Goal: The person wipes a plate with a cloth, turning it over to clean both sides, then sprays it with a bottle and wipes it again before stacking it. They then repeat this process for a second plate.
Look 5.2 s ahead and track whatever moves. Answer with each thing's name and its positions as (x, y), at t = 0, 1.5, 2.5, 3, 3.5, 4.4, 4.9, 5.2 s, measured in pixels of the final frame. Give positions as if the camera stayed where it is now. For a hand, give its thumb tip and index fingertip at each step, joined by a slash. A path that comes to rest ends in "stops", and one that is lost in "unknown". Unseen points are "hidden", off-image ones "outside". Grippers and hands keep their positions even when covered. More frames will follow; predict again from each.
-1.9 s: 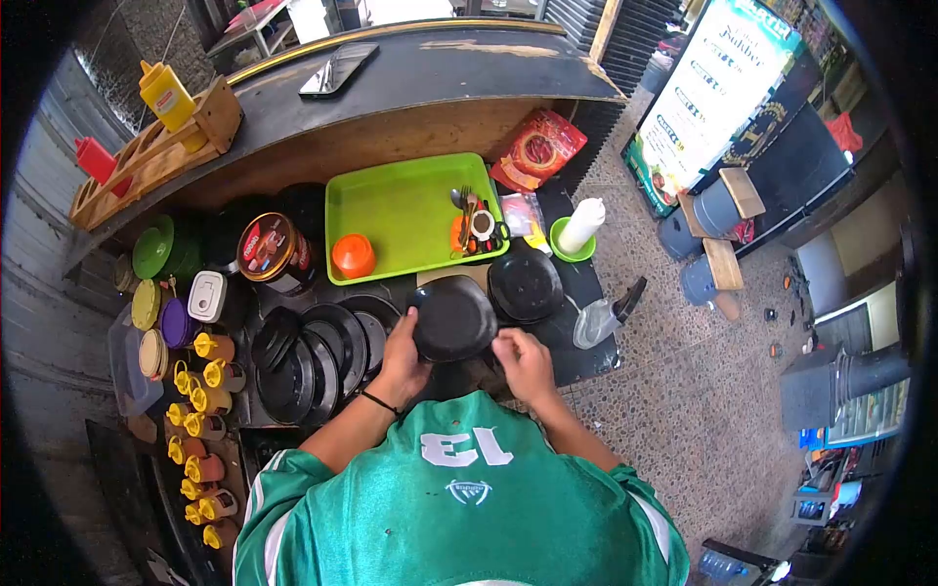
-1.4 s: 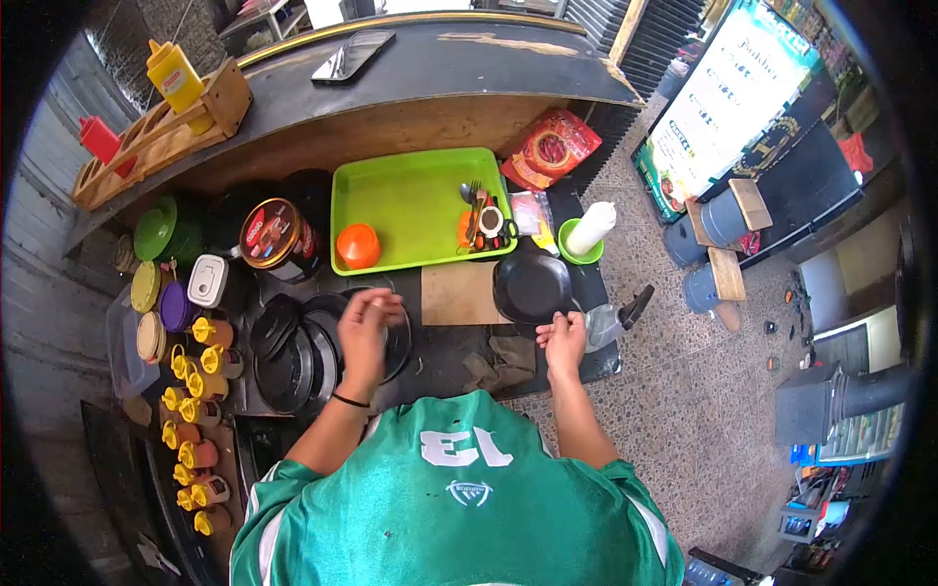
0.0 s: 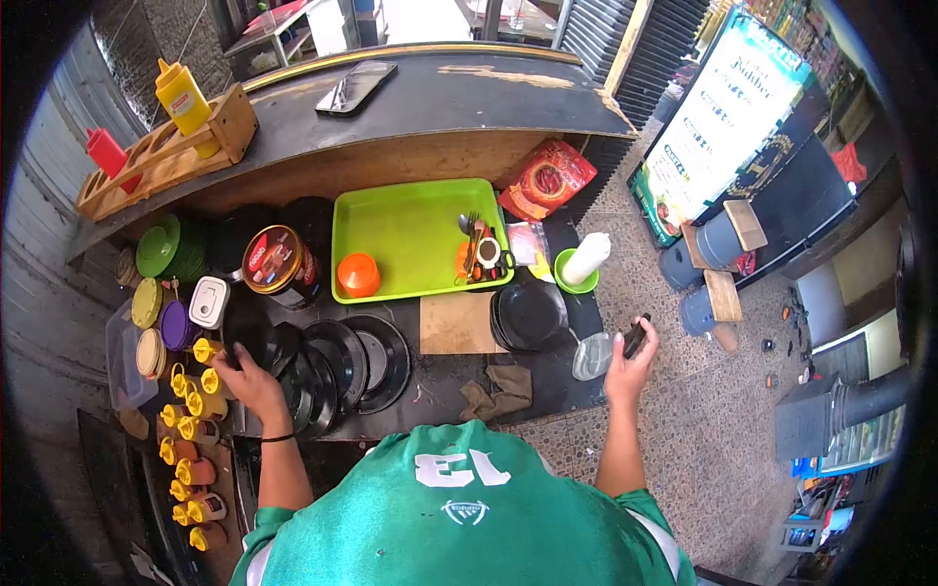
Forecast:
black square plate: (246, 331) (460, 337) (439, 338) (417, 351) (386, 382) (440, 404) (453, 386) (429, 382)
grey-brown cloth: (497, 391) (497, 391) (497, 391) (493, 394) (459, 368) (531, 410) (466, 406) (436, 389)
clear spray bottle with black trigger: (604, 352) (538, 417) (598, 362) stops
left hand: (239, 344)/(232, 345) (426, 328)/(457, 330) (401, 328)/(410, 319) (375, 336)/(411, 333) (337, 353)/(391, 352) (409, 358)/(466, 372) (408, 352)/(455, 371) (387, 337)/(458, 356)
right hand: (615, 336)/(641, 319) (506, 385)/(500, 375) (613, 363)/(646, 338) (489, 406)/(500, 379) (461, 373)/(468, 365) (577, 381)/(572, 392) (418, 457)/(433, 434) (439, 432)/(463, 412)

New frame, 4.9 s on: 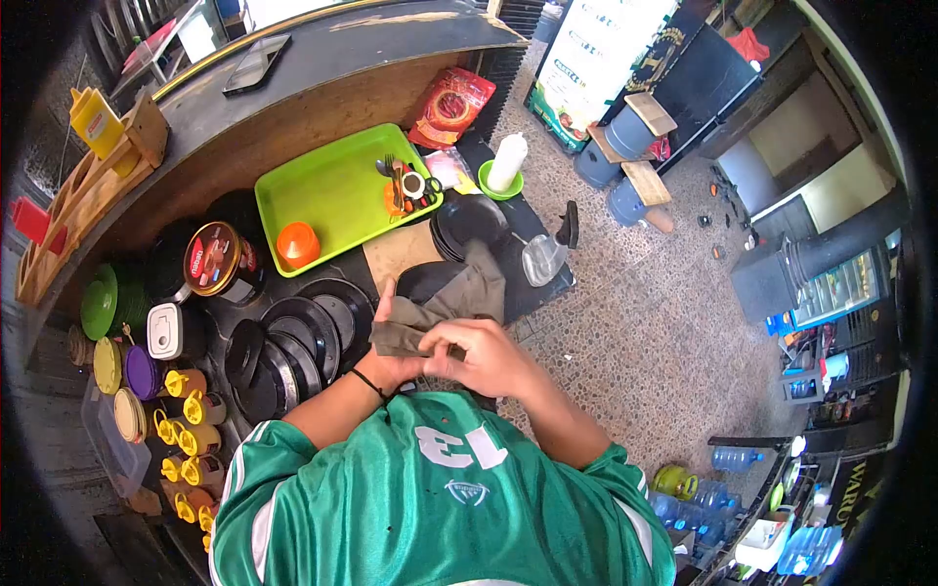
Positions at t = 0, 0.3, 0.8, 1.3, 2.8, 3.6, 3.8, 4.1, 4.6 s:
black square plate: (428, 293) (406, 295) (361, 271) (410, 279) hidden hidden (387, 257) (381, 270) (372, 248)
grey-brown cloth: (447, 305) (414, 299) (385, 278) (403, 299) (373, 298) (386, 291) (385, 281) (399, 252) (384, 277)
left hand: (372, 284)/(424, 280) (349, 271)/(421, 268) (318, 278)/(356, 259) (366, 279)/(411, 250) (340, 268)/(405, 235) (349, 262)/(397, 238) (347, 278)/(370, 251) (346, 260)/(382, 239) (315, 244)/(369, 232)
right hand: (422, 372)/(426, 346) (431, 341)/(446, 315) (427, 358)/(437, 347) (379, 326)/(427, 258) (382, 289)/(414, 231) (410, 272)/(441, 221) (352, 339)/(381, 268) (409, 294)/(395, 246) (362, 347)/(347, 299)

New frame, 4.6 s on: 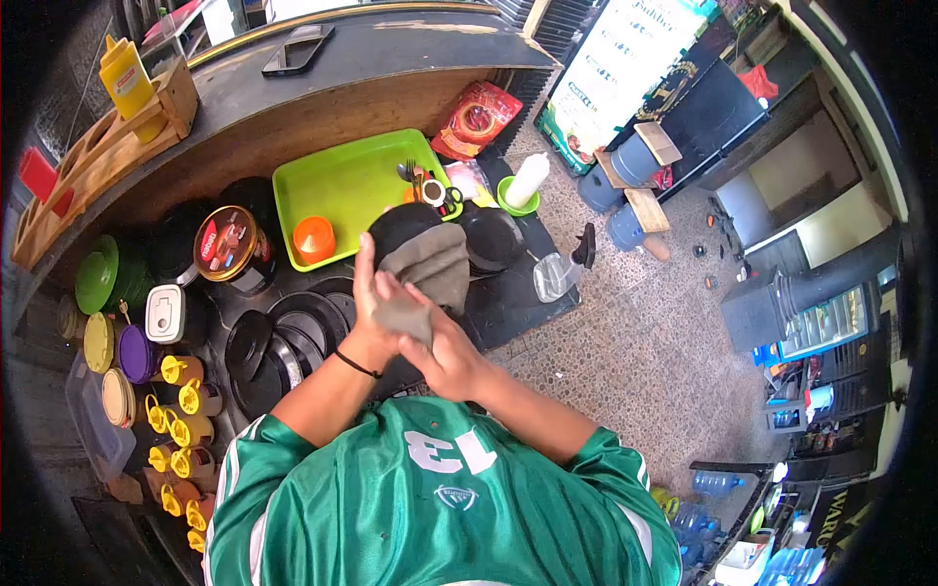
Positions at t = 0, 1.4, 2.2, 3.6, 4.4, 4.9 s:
black square plate: (412, 249) (433, 296) (413, 283) (422, 295) (492, 242) (485, 238)
grey-brown cloth: (425, 278) (470, 240) (444, 252) (452, 295) (414, 312) (414, 312)
left hand: (350, 239)/(414, 233) (415, 265)/(467, 266) (382, 241)/(427, 221) (381, 253)/(392, 261) (282, 323)/(279, 317) (275, 338)/(250, 315)
right hand: (400, 346)/(383, 297) (468, 233)/(450, 210) (438, 255)/(443, 231) (434, 322)/(441, 294) (501, 264)/(527, 257) (477, 285)/(487, 257)

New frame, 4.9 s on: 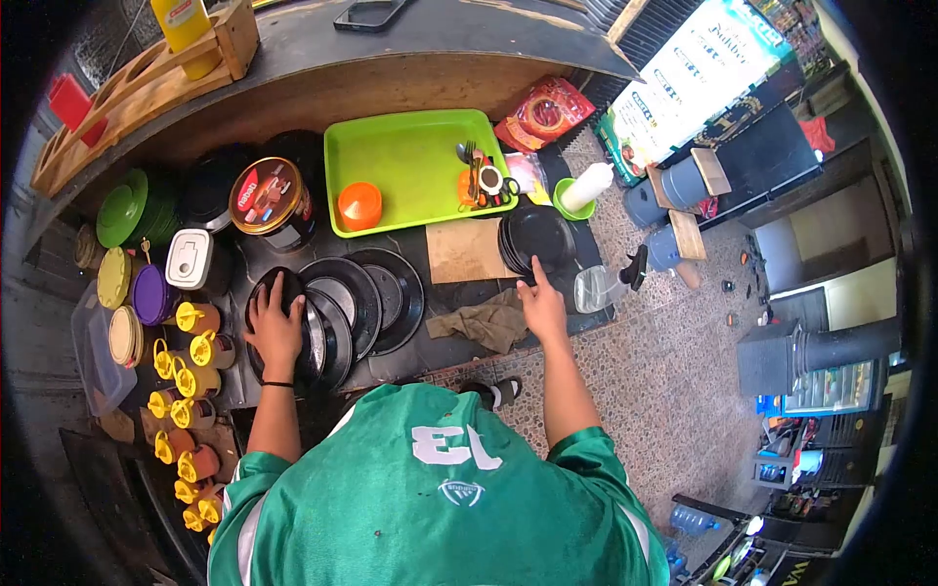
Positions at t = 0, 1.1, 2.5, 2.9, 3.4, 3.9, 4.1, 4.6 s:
black square plate: (274, 302) (257, 283) (422, 286) (427, 296) (434, 283) (447, 288) stops
clear spray bottle with black trigger: hidden hidden (601, 287) (598, 296) (499, 364) (491, 377) (487, 377) (483, 380)
left hand: (303, 301)/(280, 274) (209, 304)/(224, 286) (358, 252)/(435, 250) (371, 257)/(444, 261) (378, 248)/(448, 253) (398, 250)/(462, 257) (393, 253)/(458, 257) (390, 253)/(454, 256)
right hand: (521, 284)/(535, 257) (506, 266)/(533, 225) (603, 273)/(642, 263) (602, 265)/(620, 252) (499, 327)/(506, 304) (471, 339)/(467, 325) (468, 342)/(463, 327) (460, 356)/(454, 340)

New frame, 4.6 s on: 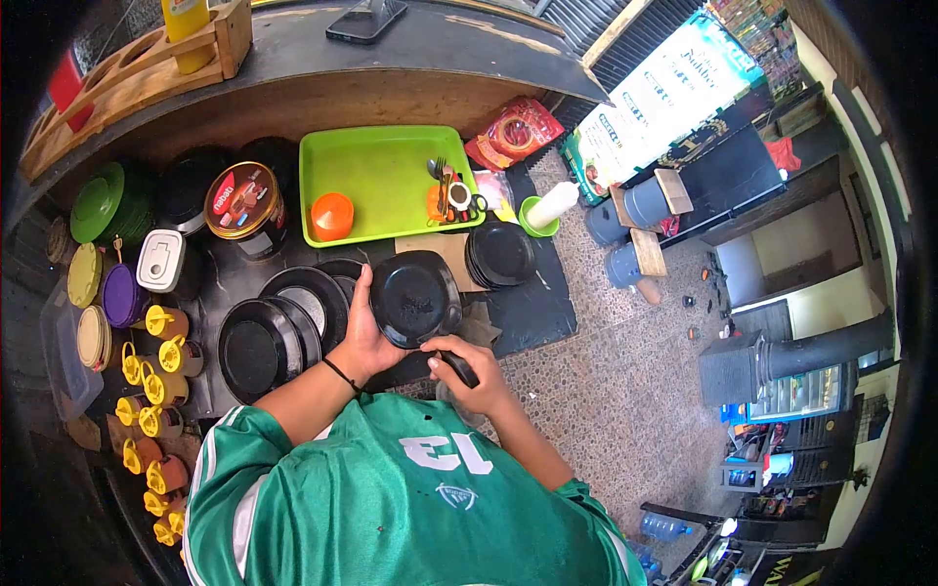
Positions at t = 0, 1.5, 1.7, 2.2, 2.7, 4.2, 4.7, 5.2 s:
black square plate: (415, 299) hidden (407, 293) (407, 294) (394, 288) hidden (441, 251) (460, 259)
grey-brown cloth: (478, 322) (478, 322) (478, 322) (478, 322) (474, 320) (506, 293) (578, 298) (583, 282)
clear spray bottle with black trigger: (456, 387) (547, 310) (561, 296) stops
right hand: (433, 364)/(426, 348) (532, 308)/(570, 301) (548, 297)/(577, 292) (492, 337)/(511, 325) (447, 347)/(449, 331) (415, 317)/(463, 240) (473, 336)/(467, 281) (419, 328)/(438, 249)

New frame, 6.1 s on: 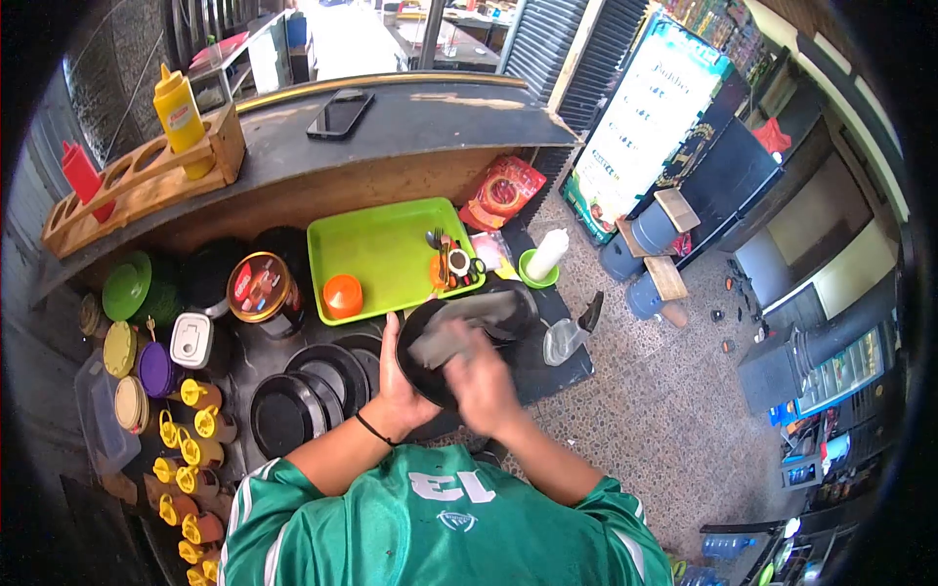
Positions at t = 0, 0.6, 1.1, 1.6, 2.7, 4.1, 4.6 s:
black square plate: (440, 349) (454, 370) (418, 327) (450, 331) (418, 343) (429, 350) (408, 344)
grey-brown cloth: (462, 325) (486, 322) (450, 385) (491, 397) (446, 369) (480, 333) (464, 387)
left hand: (387, 315)/(439, 300) (433, 341)/(465, 313) (384, 308)/(417, 275) (389, 305)/(415, 289) (380, 321)/(425, 303) (385, 314)/(436, 292) (378, 308)/(409, 298)
right hand: (459, 360)/(457, 343) (472, 319)/(478, 289) (436, 403)/(434, 346) (454, 379)/(463, 353) (426, 390)/(409, 339) (470, 340)/(472, 300) (452, 390)/(444, 370)

